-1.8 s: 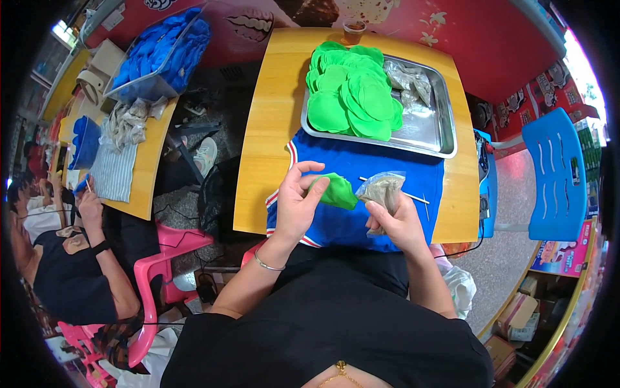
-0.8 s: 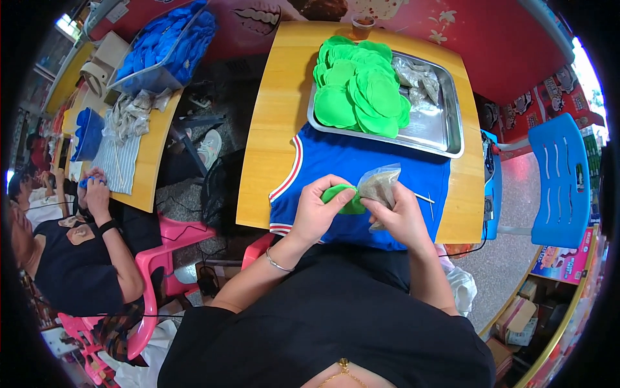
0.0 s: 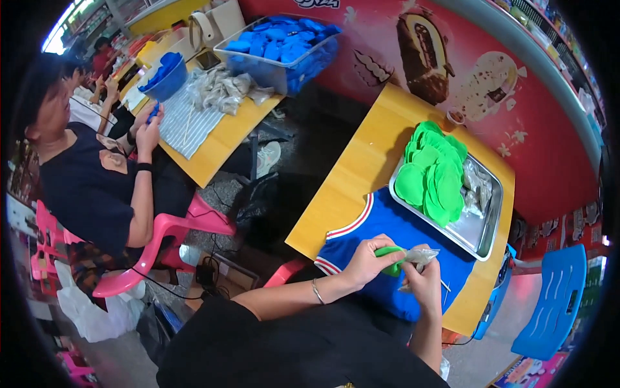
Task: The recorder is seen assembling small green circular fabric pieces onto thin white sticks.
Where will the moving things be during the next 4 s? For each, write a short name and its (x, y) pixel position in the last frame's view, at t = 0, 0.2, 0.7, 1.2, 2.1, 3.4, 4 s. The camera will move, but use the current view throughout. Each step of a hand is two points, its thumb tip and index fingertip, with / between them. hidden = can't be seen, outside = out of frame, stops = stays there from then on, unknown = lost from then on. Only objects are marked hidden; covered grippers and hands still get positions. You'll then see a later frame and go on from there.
green fabric pouch: (390, 260) (391, 268) (388, 260) (393, 262) (390, 259) (377, 254) (377, 250)
small clear bag of filling: (418, 259) (415, 271) (412, 266) (413, 270) (404, 271) (403, 258) (404, 258)
left hand: (404, 252)/(402, 255) (406, 260)/(402, 264) (402, 255)/(403, 258) (401, 256)/(407, 257) (403, 260)/(401, 262) (391, 253)/(390, 244) (389, 248)/(388, 242)
right hand: (406, 260)/(409, 257) (406, 271)/(409, 268) (410, 266)/(404, 273) (409, 265)/(410, 269) (404, 268)/(406, 265) (400, 256)/(408, 243) (395, 260)/(404, 254)

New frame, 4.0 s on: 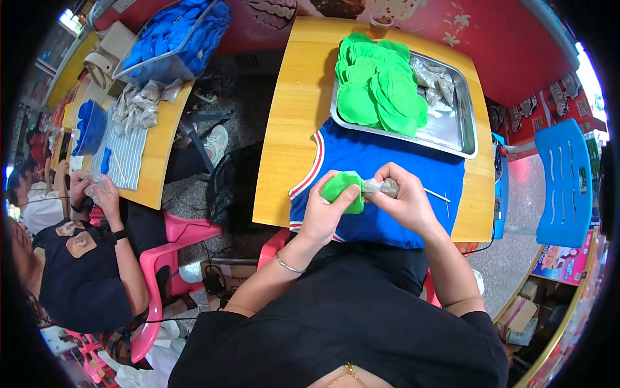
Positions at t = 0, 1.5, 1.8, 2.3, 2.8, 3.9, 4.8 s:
green fabric pouch: (345, 191) (356, 190) (358, 189) (367, 199) (367, 196) (364, 193) (365, 191)
small clear bag of filling: (381, 188) (387, 188) (386, 181) (392, 179) (392, 181) (384, 194) hidden
left hand: (357, 184)/(354, 178) (360, 170)/(363, 172) (366, 176)/(369, 176) (375, 185)/(375, 177) (365, 174)/(371, 176) (368, 175)/(366, 177) (371, 172)/(370, 174)
right hand: (371, 194)/(379, 183) (379, 193)/(381, 183) (381, 182)/(388, 167) (390, 174)/(384, 154) (388, 179)/(390, 166) (391, 197)/(392, 193) (389, 197)/(390, 191)

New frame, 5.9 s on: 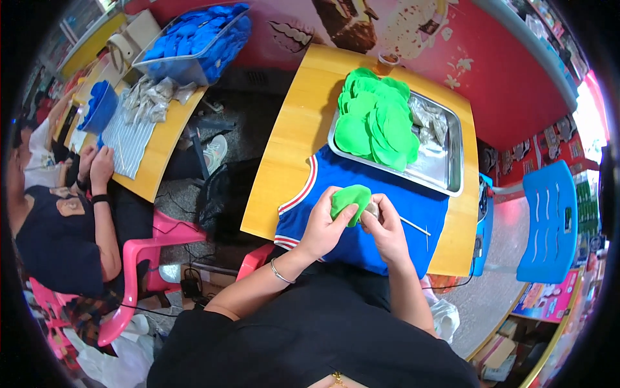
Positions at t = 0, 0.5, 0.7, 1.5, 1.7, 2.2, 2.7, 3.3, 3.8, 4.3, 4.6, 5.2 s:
green fabric pouch: (351, 203) (352, 201) (350, 199) (345, 207) (342, 208) (338, 205) (340, 204) (349, 206) (342, 206) (346, 208) (347, 214) (346, 213)
small clear bag of filling: (372, 210) (380, 206) (379, 212) (360, 221) (354, 213) (350, 204) (351, 204) (360, 210) (348, 213) stops
left hand: (358, 203)/(353, 196) (359, 197)/(361, 187) (354, 194)/(355, 185) (346, 200)/(355, 200) (344, 197)/(344, 190) (335, 208)/(333, 201) (334, 207)/(333, 204) (346, 211)/(342, 205) (339, 219)/(338, 210) (342, 217)/(342, 213) (341, 216)/(339, 212) (338, 211)/(336, 207)
right hand: (365, 209)/(368, 205) (374, 199)/(381, 194) (371, 204)/(372, 201) (365, 221)/(364, 202) (361, 214)/(363, 203) (355, 207)/(362, 199) (357, 206)/(357, 197) (362, 210)/(359, 199) (359, 215)/(352, 207) (358, 215)/(358, 205) (357, 214)/(358, 202) (360, 213)/(362, 206)

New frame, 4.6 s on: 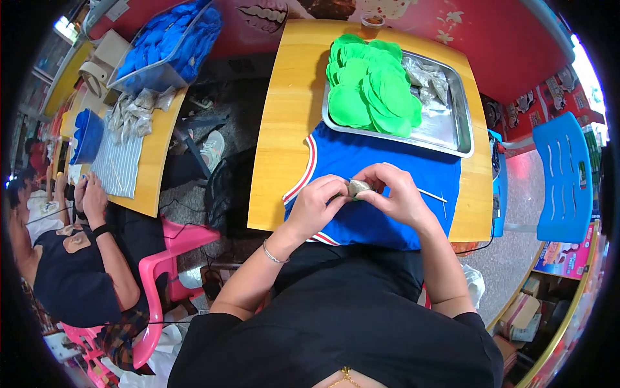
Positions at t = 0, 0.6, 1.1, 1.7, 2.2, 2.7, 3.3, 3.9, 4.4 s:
green fabric pouch: (355, 193) (353, 193) (353, 190) (349, 188) (354, 186) (350, 184) stops
left hand: (348, 196)/(345, 192) (345, 191)/(341, 188) (348, 193)/(345, 190) (348, 193)/(345, 190) (347, 192)/(348, 185) (351, 195)/(351, 184) (342, 190)/(340, 178) stops

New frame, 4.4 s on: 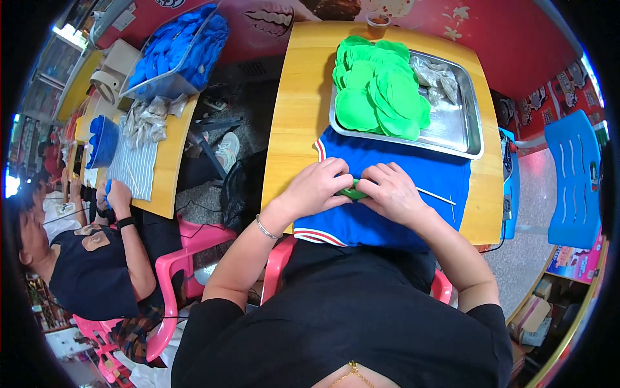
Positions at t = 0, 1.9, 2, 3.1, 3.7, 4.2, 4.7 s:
green fabric pouch: (353, 190) (468, 180) (376, 166) (368, 165) (397, 198) (471, 205) (382, 168)
left hand: (351, 200)/(347, 184) (296, 151)/(361, 140) (307, 155)/(378, 148) (369, 182)/(360, 154) (341, 167)/(370, 156) (313, 150)/(374, 147) (332, 153)/(377, 140)
right hand: (367, 198)/(366, 187) (394, 142)/(399, 153) (385, 145)/(392, 152) (379, 157)/(375, 151) (419, 181)/(420, 181) (422, 152)/(417, 149) (404, 148)/(401, 138)

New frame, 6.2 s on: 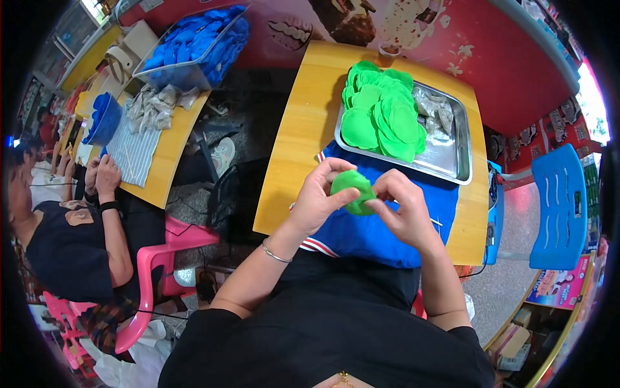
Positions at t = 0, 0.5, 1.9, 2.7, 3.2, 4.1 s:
green fabric pouch: (353, 192) (331, 195) (366, 203) (354, 203) (350, 208) (361, 215)
thin white stick: (434, 221) (407, 205) (389, 185) (387, 190) (393, 194) (393, 194)
left hand: (362, 187)/(361, 173) (326, 179)/(332, 175) (357, 200)/(354, 193) (341, 188)/(350, 185) (352, 198)/(357, 192) (358, 195)/(370, 198)
right hand: (373, 202)/(378, 194) (412, 208)/(415, 201) (370, 194)/(379, 194) (388, 192)/(397, 182) (369, 211)/(370, 205) (366, 214)/(383, 216)

